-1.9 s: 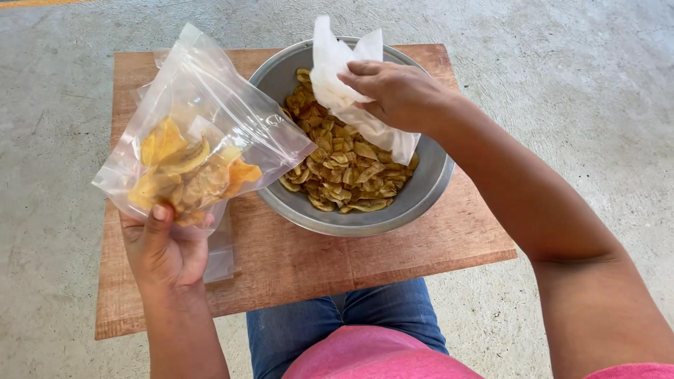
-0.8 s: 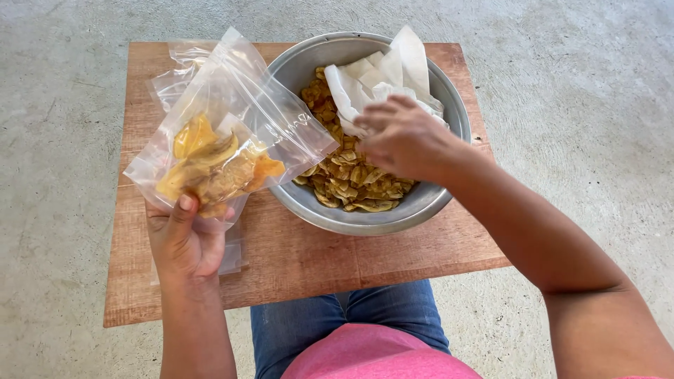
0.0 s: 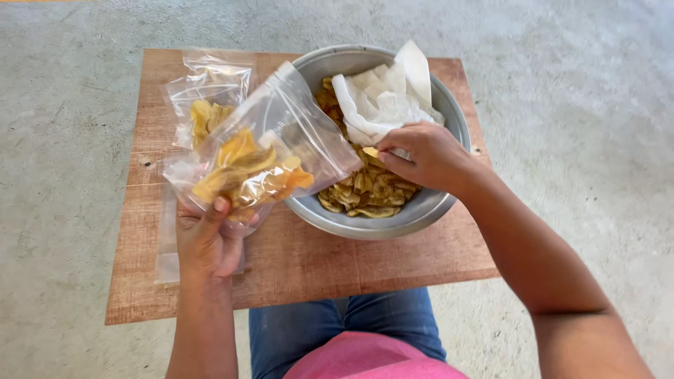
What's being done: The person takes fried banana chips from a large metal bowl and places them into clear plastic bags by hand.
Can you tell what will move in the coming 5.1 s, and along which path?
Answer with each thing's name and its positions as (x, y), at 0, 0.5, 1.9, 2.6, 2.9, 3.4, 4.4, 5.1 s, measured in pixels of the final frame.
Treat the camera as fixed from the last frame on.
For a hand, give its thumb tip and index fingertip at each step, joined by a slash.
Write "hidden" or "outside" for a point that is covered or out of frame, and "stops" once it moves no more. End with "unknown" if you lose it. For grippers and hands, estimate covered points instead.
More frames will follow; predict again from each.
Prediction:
clear zip bag of banana chips: (263, 154) (280, 163) (306, 162) (303, 161) (293, 149) (284, 139) (248, 132) (252, 137)
pale yellow banana chip: (371, 152) (374, 135) (352, 130) (339, 146) hidden hidden hidden hidden
left hand: (223, 198)/(213, 165) (243, 201)/(224, 169) (276, 196)/(258, 165) (273, 190)/(253, 159) (264, 185)/(246, 155) (251, 186)/(240, 154) (212, 185)/(206, 156) (221, 182)/(209, 150)
right hand: (381, 162)/(381, 156) (390, 141)/(378, 120) (380, 127)/(381, 112) (364, 135)/(356, 123) (354, 132)/(341, 119) (365, 106)/(358, 105) (325, 144)/(328, 140) (397, 116)/(392, 118)

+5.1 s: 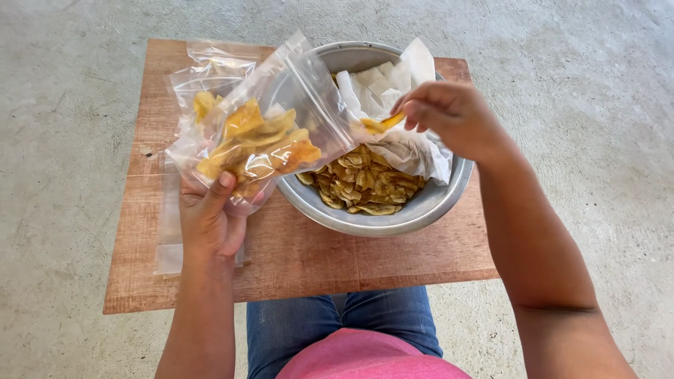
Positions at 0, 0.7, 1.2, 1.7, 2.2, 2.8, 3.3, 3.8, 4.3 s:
clear zip bag of banana chips: (261, 128) (302, 152) (310, 157) (317, 157) (327, 140) (313, 155) (313, 146) (275, 136) (276, 143)
long curved banana chip: (382, 123) (376, 131) (347, 153) (338, 154) (347, 135) (316, 143) (291, 139) hidden hidden
left hand: (229, 172)/(216, 140) (264, 183)/(245, 151) (276, 189)/(256, 152) (284, 190)/(262, 154) (282, 181)/(208, 128) (276, 181)/(238, 127) (267, 180)/(247, 135) (229, 181)/(217, 146) (231, 184)/(213, 143)
right hand: (406, 113)/(401, 115) (413, 105)/(401, 114) (384, 130)/(375, 127) (369, 140)/(362, 138) (379, 144)/(369, 120) (367, 149)/(355, 144) (365, 128)/(351, 112) (365, 167)/(362, 156) (379, 147)/(377, 145)

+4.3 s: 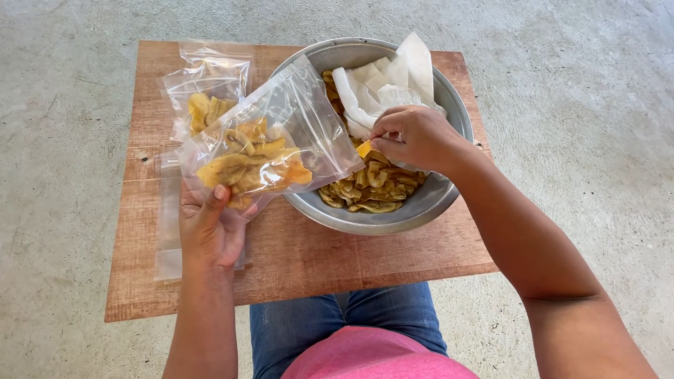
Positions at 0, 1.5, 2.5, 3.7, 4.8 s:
clear zip bag of banana chips: (270, 144) (304, 164) (301, 169) (301, 164) (288, 158)
small yellow banana chip: (364, 148) (348, 147) (324, 156) hidden hidden
left hand: (225, 187)/(206, 146) (275, 200)/(242, 159) (274, 201)/(247, 168) (265, 197)/(251, 157) (248, 197)/(246, 165)
right hand: (375, 145)/(373, 143) (370, 147)/(361, 145) (344, 162)/(334, 153) (358, 198)/(320, 128) (383, 178)/(383, 171)

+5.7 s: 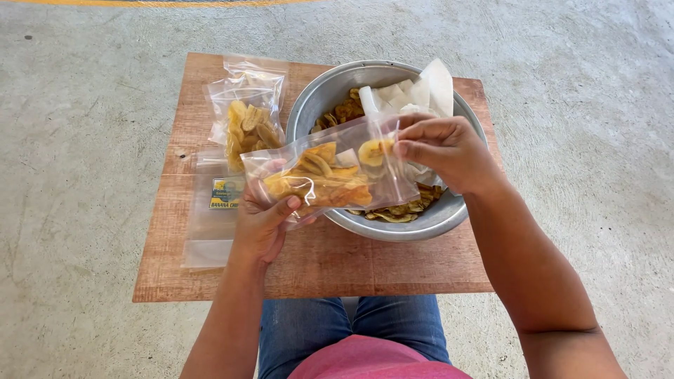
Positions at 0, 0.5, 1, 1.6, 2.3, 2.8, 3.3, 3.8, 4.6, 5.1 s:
clear zip bag of banana chips: (330, 171) (330, 171) (336, 178) (334, 177) (300, 145) (296, 152) (309, 159) (312, 163) (323, 172) (332, 177)
round banana chip: (375, 152) (350, 159) (355, 165) hidden hidden hidden hidden hidden hidden hidden
golden oval banana chip: hidden hidden hidden hidden hidden hidden hidden hidden (411, 147) (388, 150)
left hand: (298, 197)/(286, 162) (308, 199)/(293, 169) (299, 201)/(298, 166) (307, 207)/(307, 173) (268, 194)/(271, 167) (267, 195)/(268, 170) (278, 198)/(279, 173) (283, 201)/(286, 178) (295, 208)/(292, 176) (306, 212)/(303, 181)
right hand: (402, 147)/(394, 143) (371, 156)/(364, 150) (376, 167)/(370, 161) (374, 172)/(355, 153) (394, 158)/(388, 150) (405, 167)/(403, 160) (396, 180)/(398, 174) (394, 188)/(395, 177) (420, 138)/(418, 143) (401, 143)/(395, 143)

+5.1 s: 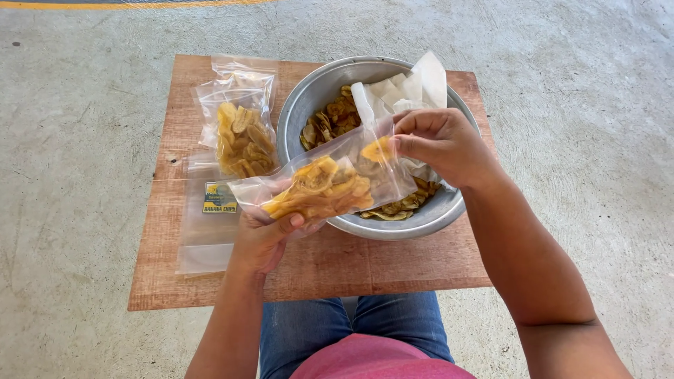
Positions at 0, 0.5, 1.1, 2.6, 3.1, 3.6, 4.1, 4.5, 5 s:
clear zip bag of banana chips: (324, 179) (329, 181) (335, 181) (221, 160) (240, 180) (262, 195) (262, 193) (279, 194) (296, 187)
golden oval banana chip: (380, 149) (352, 159) (351, 159) hidden hidden hidden hidden hidden hidden
thin pale banana chip: hidden hidden hidden (400, 164) (382, 155) (359, 148) (335, 150) (334, 156) (326, 174)
left hand: (300, 215)/(296, 183) (306, 219)/(304, 187) (313, 223)/(312, 188) (213, 214)/(215, 189) (223, 232)/(221, 207) (237, 246)/(236, 212) (244, 240)/(239, 206) (267, 238)/(255, 209) (279, 232)/(270, 201)
right hand: (392, 142)/(387, 143) (366, 156)/(357, 150) (365, 157)/(361, 153) (417, 174)/(419, 170) (402, 164)/(400, 156) (384, 142)/(378, 135) (353, 141)/(348, 142) (356, 145)/(350, 144) (351, 157)/(342, 154)

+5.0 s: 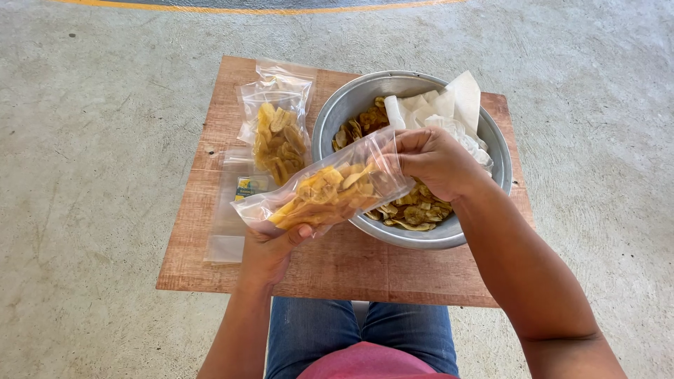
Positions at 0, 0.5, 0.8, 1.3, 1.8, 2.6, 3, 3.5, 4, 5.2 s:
clear zip bag of banana chips: (326, 185) (340, 192) (309, 170) (322, 174) (334, 186) (351, 194) (370, 200) (365, 192) (301, 164) (208, 169)
white paper towel: (439, 121) (439, 121) (439, 121) (439, 121) (439, 121) (439, 121) (439, 121) (439, 121) (439, 121) (335, 195)
yellow banana chip: hidden hidden hidden hidden (399, 169) (405, 177) (391, 181) hidden hidden hidden
left hand: (307, 226)/(300, 197) (313, 227)/(310, 194) (276, 214)/(277, 187) (291, 214)/(294, 190) (304, 219)/(305, 192) (320, 225)/(317, 192) (339, 237)/(341, 205) (329, 226)/(338, 198) (279, 222)/(286, 198) (210, 244)/(223, 212)
right hand: (383, 160)/(374, 157) (379, 181)/(370, 172) (407, 146)/(395, 135) (404, 184)/(398, 174) (406, 171)/(406, 170) (423, 180)/(417, 177) (409, 182)/(399, 173) (413, 164)/(400, 153) (428, 161)/(434, 116) (354, 214)/(340, 207)

